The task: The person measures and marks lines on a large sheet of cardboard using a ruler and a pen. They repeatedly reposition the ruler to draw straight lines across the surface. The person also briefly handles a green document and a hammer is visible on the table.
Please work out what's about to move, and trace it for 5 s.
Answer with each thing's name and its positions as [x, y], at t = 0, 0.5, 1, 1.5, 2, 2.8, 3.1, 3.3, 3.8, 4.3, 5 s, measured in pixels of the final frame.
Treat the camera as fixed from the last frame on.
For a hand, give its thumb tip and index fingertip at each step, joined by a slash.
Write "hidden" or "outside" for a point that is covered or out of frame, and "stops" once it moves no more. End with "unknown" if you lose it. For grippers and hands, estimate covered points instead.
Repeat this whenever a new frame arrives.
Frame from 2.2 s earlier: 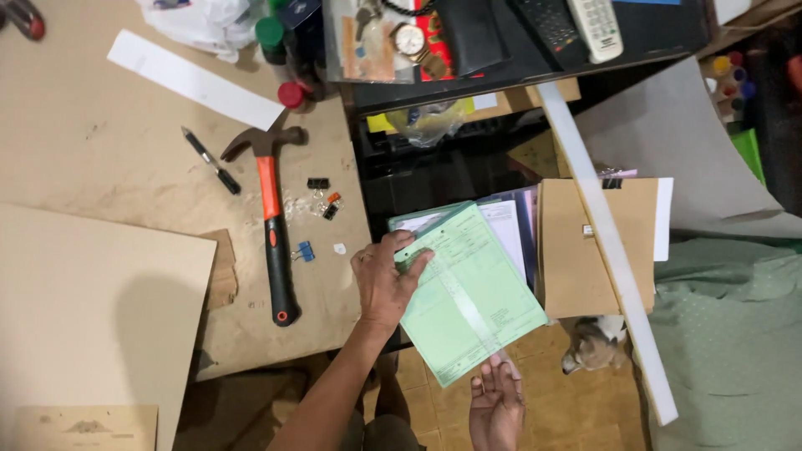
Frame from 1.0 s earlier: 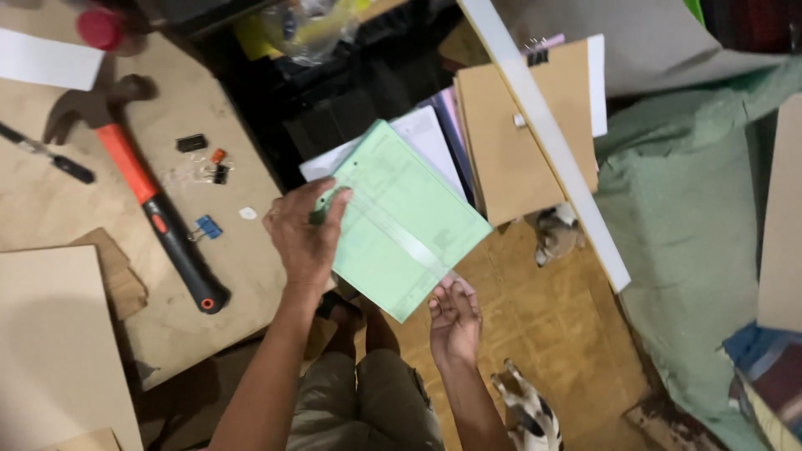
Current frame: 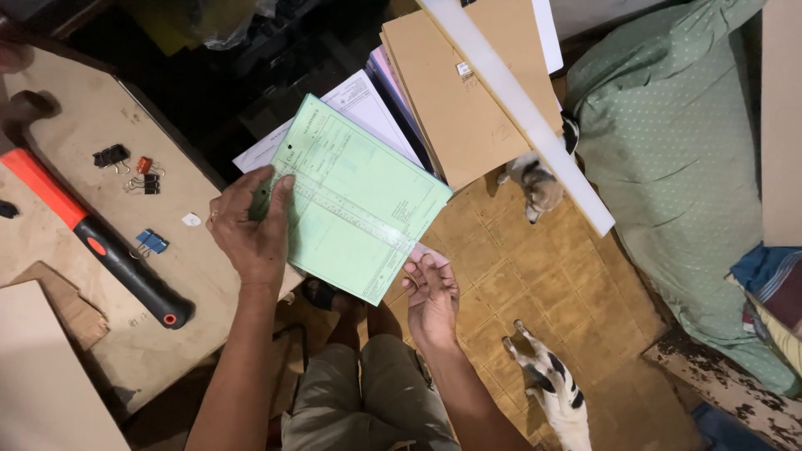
clear plastic ruler: [362, 219] [359, 223] [357, 220] [357, 222] [358, 220] [357, 221] [355, 220] [356, 220] [352, 221] [358, 226] [431, 206]
left hand: [290, 177]/[272, 172] [285, 181]/[269, 175] [268, 184]/[251, 175] [266, 185]/[253, 177] [270, 187]/[266, 174] [271, 187]/[255, 178] [272, 187]/[264, 175] [272, 186]/[267, 174] [279, 186]/[267, 177] [285, 185]/[268, 179] [211, 399]/[202, 372]
right hand: [424, 259]/[427, 258] [421, 260]/[424, 261] [429, 254]/[429, 245] [429, 255]/[425, 252] [430, 255]/[428, 245] [428, 255]/[425, 250] [426, 256]/[422, 245] [425, 256]/[423, 244] [426, 261]/[426, 258] [425, 262]/[425, 257] [457, 228]/[461, 233]

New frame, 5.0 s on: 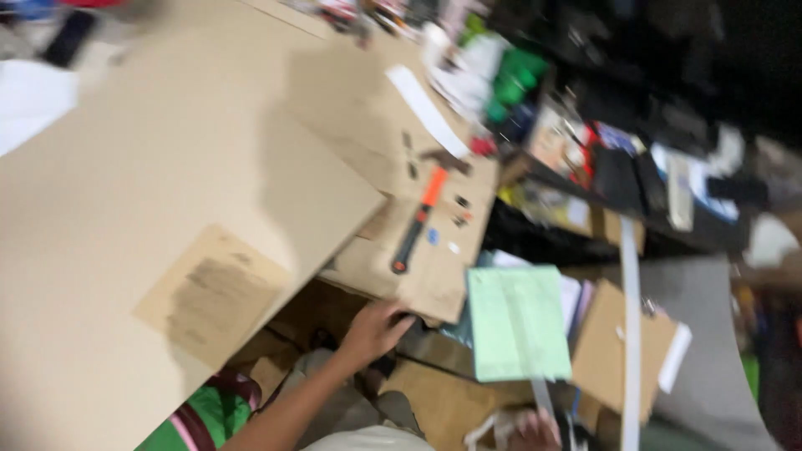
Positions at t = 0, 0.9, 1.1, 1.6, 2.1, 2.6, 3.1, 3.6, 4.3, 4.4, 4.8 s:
clear plastic ruler: [536, 376] [311, 254] [300, 247] [326, 233] [326, 230] [328, 232] [329, 233] [327, 234] [311, 234] [312, 230] [326, 213]
large cardboard sheet: [144, 238] [144, 238] [144, 238] [144, 238] [144, 238] [144, 238] [144, 238] [144, 238] [170, 227] [167, 225] [182, 226]
left hand: [411, 320]/[412, 306] [207, 365]/[209, 369] [190, 368]/[207, 370] [277, 289]/[278, 281] [314, 280]/[292, 254] [320, 284]/[296, 255] [322, 284]/[301, 255] [308, 283]/[299, 257] [310, 274]/[292, 246] [312, 269]/[294, 241] [331, 251]/[305, 229]
right hand: [539, 403]/[537, 409] [375, 240]/[380, 234] [364, 215]/[368, 212] [361, 196]/[364, 194] [363, 201]/[374, 193] [364, 205]/[376, 195] [365, 204]/[377, 195] [367, 200]/[374, 197] [356, 196]/[354, 201] [356, 191]/[354, 196] [365, 178]/[364, 182]

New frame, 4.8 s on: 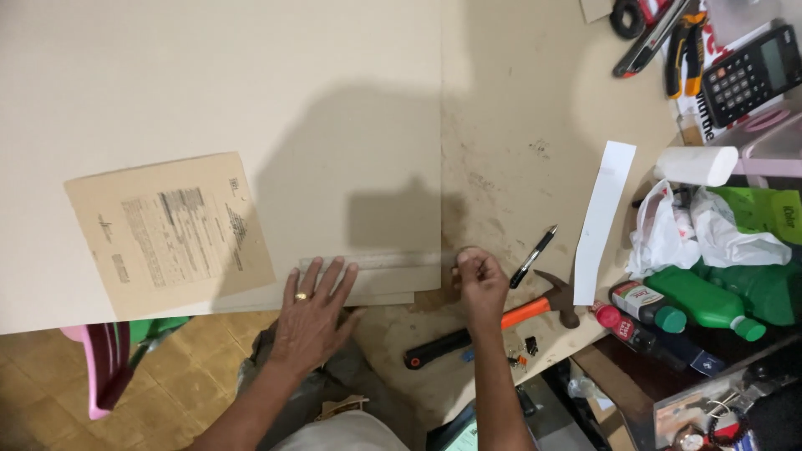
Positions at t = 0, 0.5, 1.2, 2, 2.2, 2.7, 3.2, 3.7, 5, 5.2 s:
large cardboard sheet: [215, 138] [254, 167] stops
left hand: [361, 311]/[352, 268] [372, 302]/[360, 263] [376, 305]/[359, 262] [374, 303]/[360, 263] [373, 304]/[359, 263] [377, 312]/[354, 265] [377, 314]/[354, 265] [379, 310]/[356, 260] stops
right hand: [464, 257]/[459, 259] [466, 250]/[477, 246] stops

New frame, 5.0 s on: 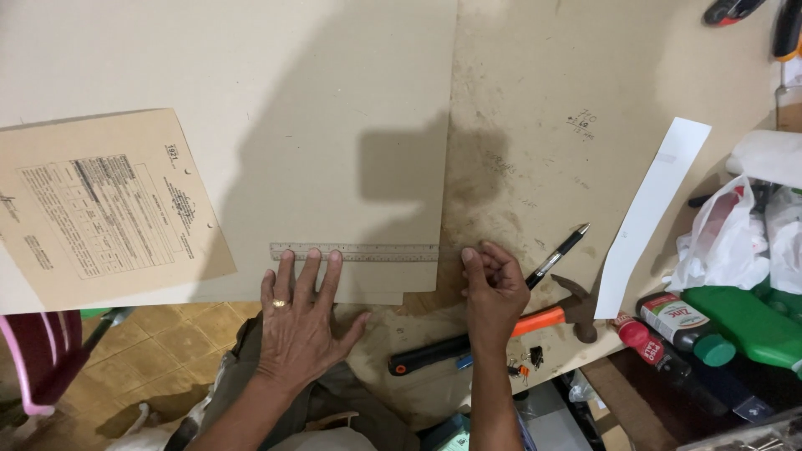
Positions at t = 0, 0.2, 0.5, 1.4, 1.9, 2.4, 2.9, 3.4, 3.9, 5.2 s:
clear plastic ruler: [375, 252] [375, 252] [373, 252] [373, 252] [372, 259] [330, 261] [330, 254] [331, 254] [360, 264] [377, 254]
black pen: [556, 256] [556, 256] [556, 256] [556, 256] [566, 244] [348, 246] [246, 230] [248, 230] [266, 233] [502, 260]
left hand: [366, 317]/[336, 256] [367, 317]/[336, 256] [366, 316]/[336, 256] [365, 320]/[336, 255] [357, 330]/[332, 268] [337, 328]/[308, 267] [327, 331]/[312, 281] [326, 327]/[312, 276] [338, 325]/[322, 272] [363, 323]/[338, 255]
right hand: [469, 251]/[481, 243] [469, 251]/[481, 243] [469, 251]/[481, 242] [470, 253]/[484, 244] [560, 261]/[565, 235] [315, 258]/[310, 249] [212, 250]/[227, 243] [208, 249]/[232, 242] [229, 250]/[253, 249] [474, 251]/[471, 264]

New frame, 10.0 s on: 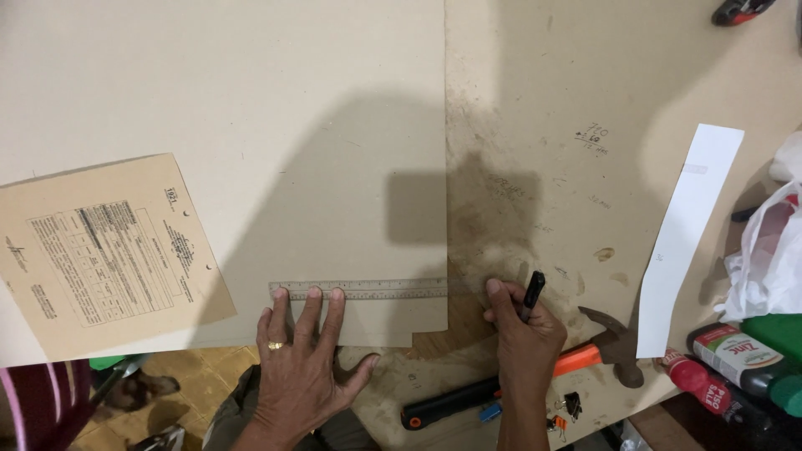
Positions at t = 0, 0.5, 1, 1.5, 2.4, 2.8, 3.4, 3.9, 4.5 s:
clear plastic ruler: [383, 289] [381, 290] [378, 287] [375, 289] [375, 287] [376, 286] [375, 287] [375, 288] [347, 289]
black pen: [530, 296] [530, 295] [531, 297] [530, 295] [527, 295] [528, 295] [527, 294] [527, 295] [371, 297]
right hand: [494, 282]/[493, 284] [493, 283]/[494, 291] [491, 283]/[495, 287] [489, 280]/[492, 284] [491, 281]/[492, 281] [490, 280]/[492, 282] [489, 282]/[491, 281] [490, 282]/[490, 282] [351, 289]/[344, 288]

